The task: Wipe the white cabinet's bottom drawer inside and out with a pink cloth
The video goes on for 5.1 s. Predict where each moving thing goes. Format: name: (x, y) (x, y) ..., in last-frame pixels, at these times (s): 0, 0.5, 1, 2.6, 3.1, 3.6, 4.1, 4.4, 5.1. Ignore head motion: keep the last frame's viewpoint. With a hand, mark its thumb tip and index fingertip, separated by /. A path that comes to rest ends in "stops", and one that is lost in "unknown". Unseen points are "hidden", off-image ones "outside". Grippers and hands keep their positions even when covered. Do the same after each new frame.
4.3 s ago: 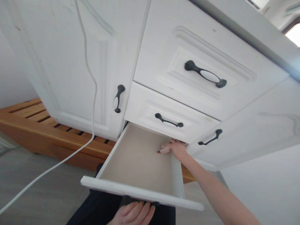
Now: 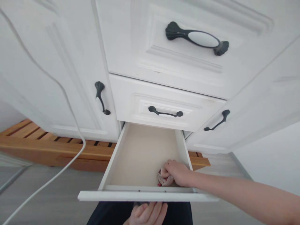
pink cloth with red trim: (165, 178) (120, 160) (120, 158) hidden (123, 142) (157, 145) (193, 167) (169, 150) (105, 132)
white drawer with black handle: (148, 170) (149, 166) (152, 166) (155, 162) (162, 152) (147, 145) (154, 138) (153, 136) (151, 137)
left hand: (162, 210)/(164, 208) (162, 208)/(164, 207) (163, 208)/(165, 208) (160, 195)/(164, 193) (156, 174)/(160, 168) (159, 168)/(164, 164) (158, 152)/(163, 148) (156, 147)/(163, 143) unknown
right hand: (170, 175)/(167, 175) (124, 163)/(125, 160) (117, 162)/(121, 154) unknown

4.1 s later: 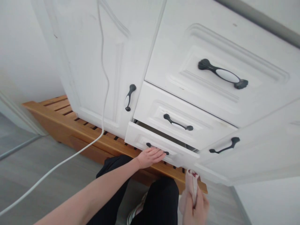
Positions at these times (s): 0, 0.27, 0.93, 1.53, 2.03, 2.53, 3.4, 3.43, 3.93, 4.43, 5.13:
pink cloth with red trim: (190, 186) (171, 159) (121, 125) (181, 152) (146, 135) (122, 136) (173, 155) (173, 155) (140, 134) (122, 141) (170, 164)
right hand: (188, 194)/(196, 184) (176, 171)/(179, 159) (127, 129)/(122, 123) (191, 157)/(186, 148) (156, 139)/(151, 130) (126, 139)/(121, 133) (183, 161)/(177, 150) (182, 161)/(177, 151) (149, 140)/(145, 129) (127, 145)/(123, 140) (180, 168)/(172, 160)

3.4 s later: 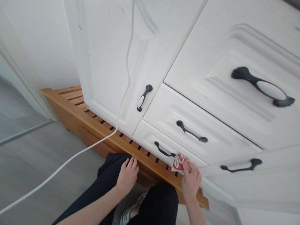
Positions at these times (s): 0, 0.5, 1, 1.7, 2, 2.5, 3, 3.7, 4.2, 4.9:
pink cloth with red trim: (179, 164) (149, 138) (128, 140) (174, 171) (200, 164) (168, 171) (145, 196) (144, 219) (144, 211) (153, 193)
left hand: (136, 173)/(137, 168) (137, 173)/(138, 167) (137, 173)/(138, 166) (136, 174)/(138, 170) (136, 182)/(140, 177) (123, 214)/(132, 202) (142, 202)/(143, 190) (141, 211)/(146, 198) (147, 212)/(148, 194) (142, 199)/(148, 183)
right hand: (187, 172)/(183, 160) (157, 145)/(154, 133) (132, 145)/(128, 139) (184, 178)/(176, 168) (203, 175)/(204, 164) (175, 180)/(172, 168) (143, 203)/(148, 195) (158, 218)/(151, 210) (151, 218)/(147, 216) (144, 214)/(147, 194)

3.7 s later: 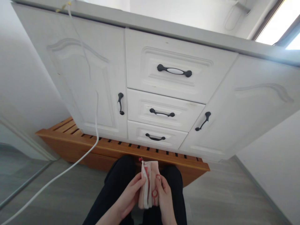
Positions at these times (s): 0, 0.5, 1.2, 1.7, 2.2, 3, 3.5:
pink cloth with red trim: (149, 183) (147, 177) (153, 167) (149, 169) (152, 172) (147, 180) (142, 170)
left hand: (145, 178)/(148, 172) (148, 176)/(149, 169) (147, 175)/(149, 164) (148, 175)/(146, 165) (150, 183)/(150, 165) (152, 176)/(153, 171) (147, 170)/(146, 167)
right hand: (157, 177)/(154, 177) (152, 179)/(151, 180) (149, 181)/(148, 168) (151, 177)/(149, 168) (156, 172)/(155, 175) (152, 178)/(156, 180) (145, 181)/(150, 170)

